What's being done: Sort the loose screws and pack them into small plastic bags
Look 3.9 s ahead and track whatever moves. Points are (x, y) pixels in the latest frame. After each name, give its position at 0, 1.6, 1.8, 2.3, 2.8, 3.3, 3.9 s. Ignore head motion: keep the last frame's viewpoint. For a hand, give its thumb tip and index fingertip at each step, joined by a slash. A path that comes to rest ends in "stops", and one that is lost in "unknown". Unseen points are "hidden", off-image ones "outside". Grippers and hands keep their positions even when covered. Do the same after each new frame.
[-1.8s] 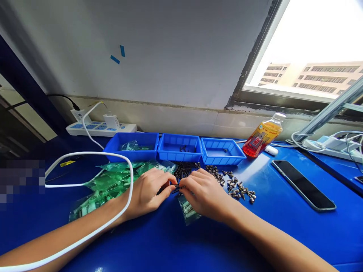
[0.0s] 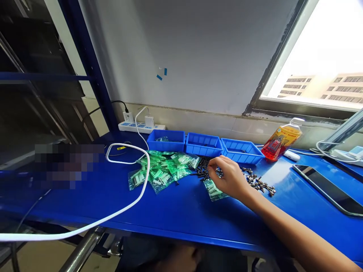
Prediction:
left hand: (217, 260)/(220, 252) (214, 237)/(221, 237) (197, 161)/(199, 161) (196, 165)/(193, 169) (195, 169)/(196, 169) (195, 169)/(195, 172) (192, 165)/(193, 166)
right hand: (210, 167)/(208, 171) (202, 167)/(200, 169) (205, 167)/(203, 170) (204, 166)/(201, 168) (204, 172)/(202, 172) (203, 173)/(202, 174) (198, 169)/(199, 172)

